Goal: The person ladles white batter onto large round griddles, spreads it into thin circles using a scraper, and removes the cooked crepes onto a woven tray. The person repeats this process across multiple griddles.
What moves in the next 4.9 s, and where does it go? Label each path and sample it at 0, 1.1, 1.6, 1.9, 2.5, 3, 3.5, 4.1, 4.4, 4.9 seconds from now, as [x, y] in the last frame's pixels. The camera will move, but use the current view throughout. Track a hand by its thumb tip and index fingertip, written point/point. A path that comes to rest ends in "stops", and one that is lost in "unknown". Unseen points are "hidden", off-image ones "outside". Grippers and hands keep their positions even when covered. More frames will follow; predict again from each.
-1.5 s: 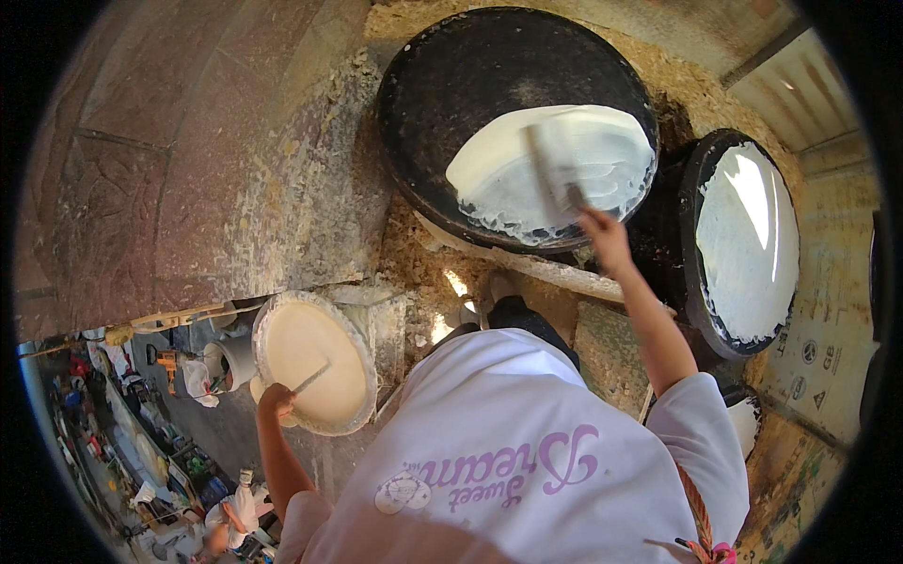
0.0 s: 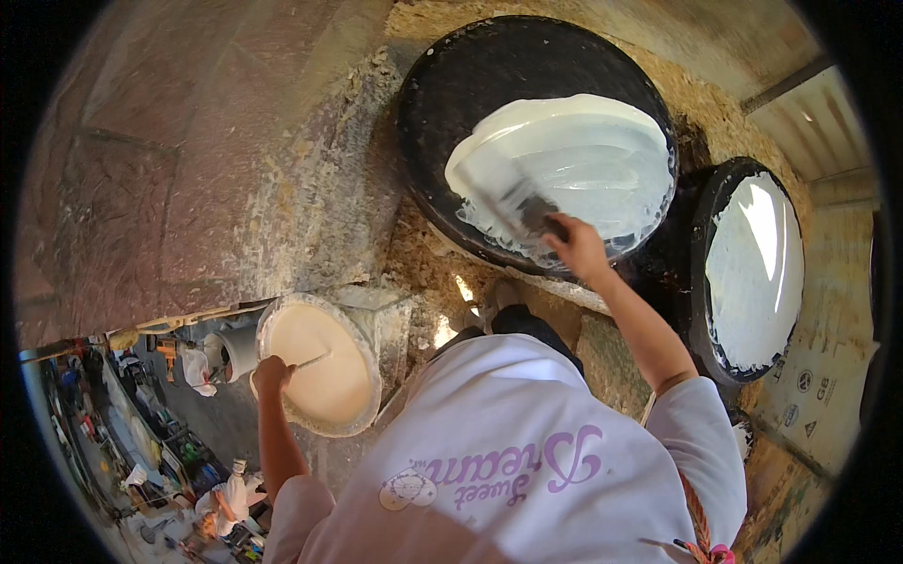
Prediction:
metal scraper with dark handle: [519, 200] [652, 140] [530, 128] [640, 119] [642, 113] [508, 113] [521, 113] [596, 72] [465, 138] [572, 59]
left hand: [295, 369]/[279, 371] [298, 378]/[283, 379] [298, 375]/[282, 376] [299, 381]/[285, 382] [301, 379]/[286, 380] [302, 376]/[286, 379] [300, 378]/[284, 379] [302, 386]/[287, 391] [303, 383]/[288, 386] [303, 391]/[288, 393]
right hand: [551, 232]/[552, 214] [658, 167]/[667, 163] [568, 167]/[570, 154] [647, 146]/[648, 146] [654, 139]/[660, 134] [546, 148]/[546, 134] [554, 141]/[554, 133] [606, 89]/[607, 92] [511, 153]/[507, 138] [588, 78]/[588, 82]

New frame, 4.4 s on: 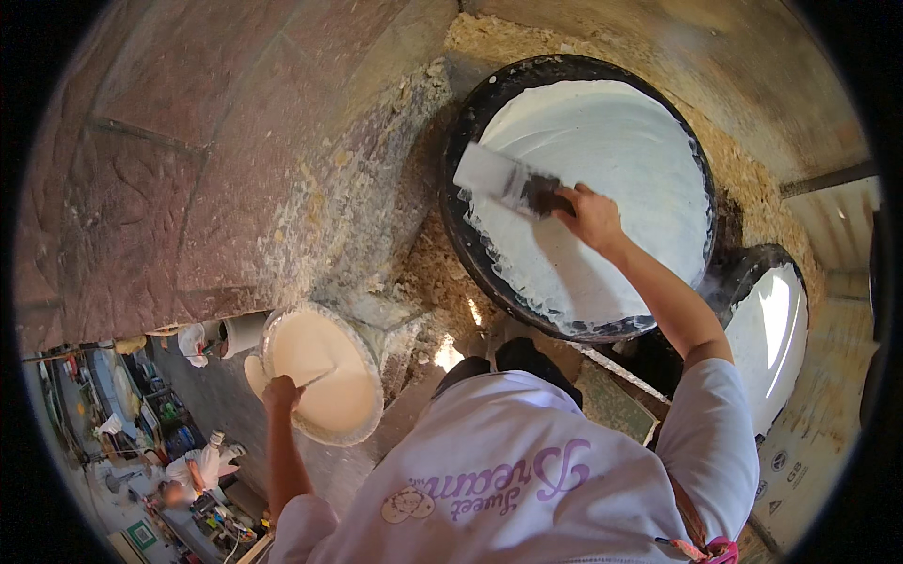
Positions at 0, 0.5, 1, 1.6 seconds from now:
metal scraper with dark handle: [516, 185] [638, 120] [614, 114] [574, 113]
right hand: [560, 212]/[559, 194] [649, 145]/[647, 147] [636, 146]/[641, 134] [598, 143]/[603, 134]

